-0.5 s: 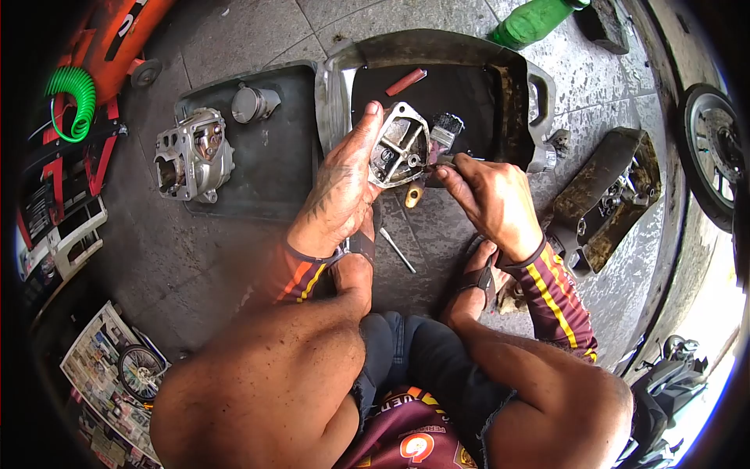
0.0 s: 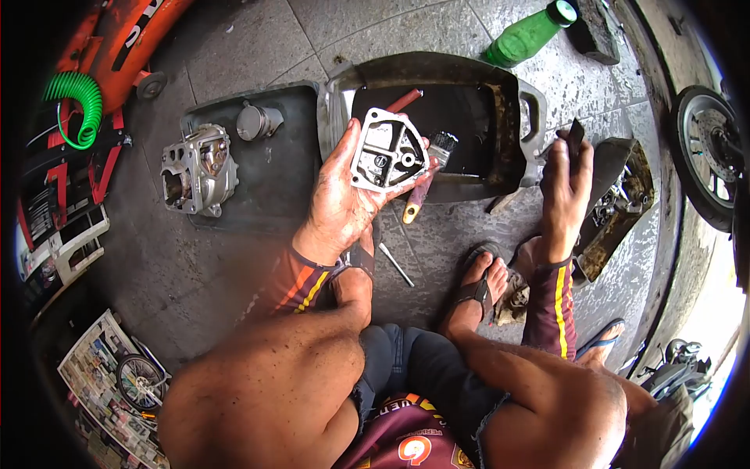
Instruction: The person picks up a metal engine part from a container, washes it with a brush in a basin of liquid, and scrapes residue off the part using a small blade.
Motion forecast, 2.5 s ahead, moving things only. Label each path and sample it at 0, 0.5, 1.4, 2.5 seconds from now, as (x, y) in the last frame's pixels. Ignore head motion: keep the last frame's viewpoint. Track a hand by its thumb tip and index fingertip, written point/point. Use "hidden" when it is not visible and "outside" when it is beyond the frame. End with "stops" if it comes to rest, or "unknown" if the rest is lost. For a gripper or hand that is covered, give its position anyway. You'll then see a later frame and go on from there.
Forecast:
silver metal engine cover: (388, 151) (397, 156) (386, 141) (402, 175)
small dark scraper blade: (575, 136) (449, 183) (487, 221) hidden
left hand: (349, 122)/(403, 120) (352, 117)/(406, 115) (353, 108)/(398, 104) (393, 149)/(418, 153)
right hand: (555, 143)/(555, 135) (465, 200)/(465, 183) (500, 229)/(500, 224) (584, 50)/(595, 27)

